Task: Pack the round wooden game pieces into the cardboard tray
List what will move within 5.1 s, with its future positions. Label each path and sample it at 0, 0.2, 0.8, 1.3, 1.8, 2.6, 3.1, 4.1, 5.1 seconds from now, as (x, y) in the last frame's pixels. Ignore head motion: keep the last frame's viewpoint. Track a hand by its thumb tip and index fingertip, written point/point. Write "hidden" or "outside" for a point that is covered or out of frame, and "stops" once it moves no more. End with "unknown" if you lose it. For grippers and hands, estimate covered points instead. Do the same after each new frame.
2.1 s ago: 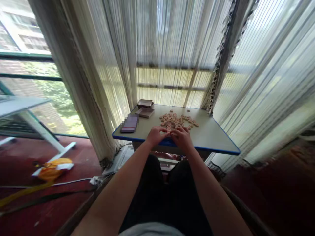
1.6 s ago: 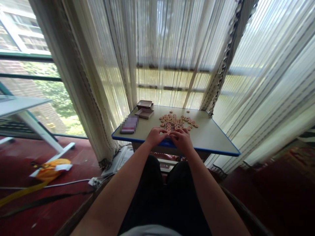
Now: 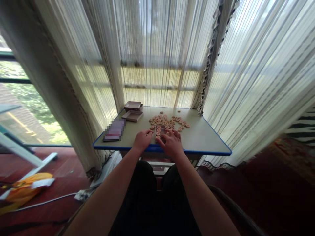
round wooden piece with red character: hidden hidden hidden hidden (165, 121) (165, 117) (164, 114) (164, 114) (160, 124)
left hand: (152, 133)/(154, 133) (151, 121)/(152, 124) (157, 112)/(157, 112) (161, 115)/(161, 115) (163, 120)/(164, 120) (164, 117)/(164, 116) (163, 112)/(164, 113) (164, 115)/(164, 114) (158, 124)/(159, 124)
right hand: (158, 140)/(161, 137) (165, 133)/(164, 133) (166, 115)/(165, 113) (166, 120)/(164, 120) (166, 121)/(165, 121) (165, 118)/(165, 117) (165, 116)/(164, 114) (164, 115)/(165, 115) (163, 128)/(163, 126)

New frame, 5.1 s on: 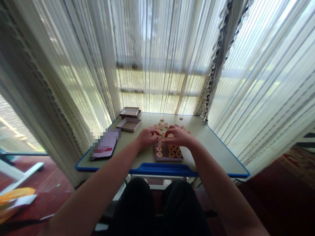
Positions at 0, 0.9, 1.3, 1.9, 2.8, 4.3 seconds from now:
right hand: (166, 142)/(166, 138) (164, 145)/(165, 142) (164, 145)/(166, 142) (165, 143)/(164, 141) (165, 141)/(165, 140) (172, 132)/(169, 134)

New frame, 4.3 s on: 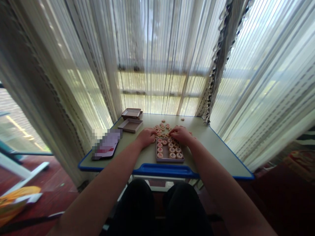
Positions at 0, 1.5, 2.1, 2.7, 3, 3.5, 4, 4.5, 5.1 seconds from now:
round wooden piece with red character: hidden hidden (167, 126) (168, 124) (168, 124) (169, 126) (163, 136) (165, 137) (164, 139)
left hand: (155, 135)/(158, 135) (162, 129)/(165, 130) (164, 125)/(168, 125) (169, 125)/(168, 122) (168, 125)/(167, 123) (168, 130)/(168, 126) (163, 139)/(163, 136) (164, 140)/(164, 136) (165, 142)/(165, 138)
right hand: (172, 134)/(169, 135) (169, 135)/(170, 134) (169, 128)/(168, 124) (168, 126)/(170, 121) (168, 126)/(169, 123) (169, 129)/(169, 127) (167, 138)/(166, 135) (167, 139)/(167, 136) (166, 142)/(166, 138)

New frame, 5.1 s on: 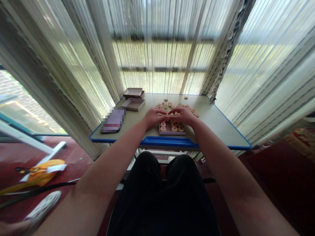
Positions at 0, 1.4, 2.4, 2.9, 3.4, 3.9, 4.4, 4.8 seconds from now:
left hand: (168, 117)/(168, 114) (164, 115)/(168, 116) (162, 113)/(167, 115) (159, 100)/(160, 99) (158, 100)/(158, 100) (161, 103)/(159, 104) (162, 98)/(162, 99) (162, 96)/(162, 97)
right hand: (169, 118)/(169, 114) (168, 119)/(168, 117) (168, 119)/(167, 113) (172, 103)/(169, 102) (170, 102)/(167, 101) (163, 103)/(162, 104) (163, 100)/(162, 100) (163, 100)/(163, 98)

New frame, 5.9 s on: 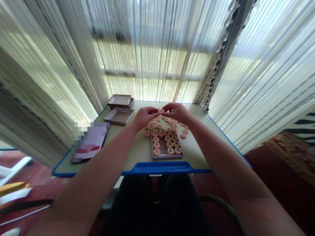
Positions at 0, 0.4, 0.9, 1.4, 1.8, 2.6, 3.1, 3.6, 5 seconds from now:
round wooden piece with red character: (160, 111) (167, 119) (164, 134) (162, 136) (161, 139) stops
left hand: (161, 114)/(160, 112) (167, 122)/(167, 118) (165, 139)/(163, 134) (158, 136)/(162, 136) (157, 138)/(160, 139) (156, 139)/(159, 141) (156, 139)/(159, 139) (156, 138)/(160, 138) (150, 132)/(154, 130)
right hand: (161, 115)/(162, 112) (168, 122)/(168, 119) (166, 138)/(166, 133) (162, 141)/(163, 137) (162, 146)/(162, 140) (162, 147)/(163, 143) (161, 146)/(162, 141) (161, 145)/(161, 142) (164, 135)/(163, 131)

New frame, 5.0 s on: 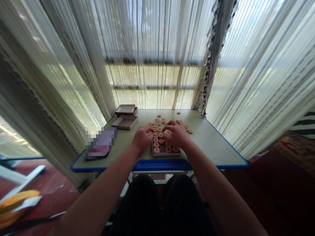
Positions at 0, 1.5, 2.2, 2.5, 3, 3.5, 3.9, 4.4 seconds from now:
left hand: (151, 134)/(155, 133) (157, 120)/(159, 118) (157, 121)/(160, 122) (158, 121)/(157, 122) (161, 122)/(160, 122) (161, 119)/(160, 119) stops
right hand: (163, 136)/(162, 133) (166, 121)/(164, 120) (162, 122)/(160, 123) (163, 122)/(160, 121) (161, 123)/(161, 122) (161, 120)/(161, 120) stops

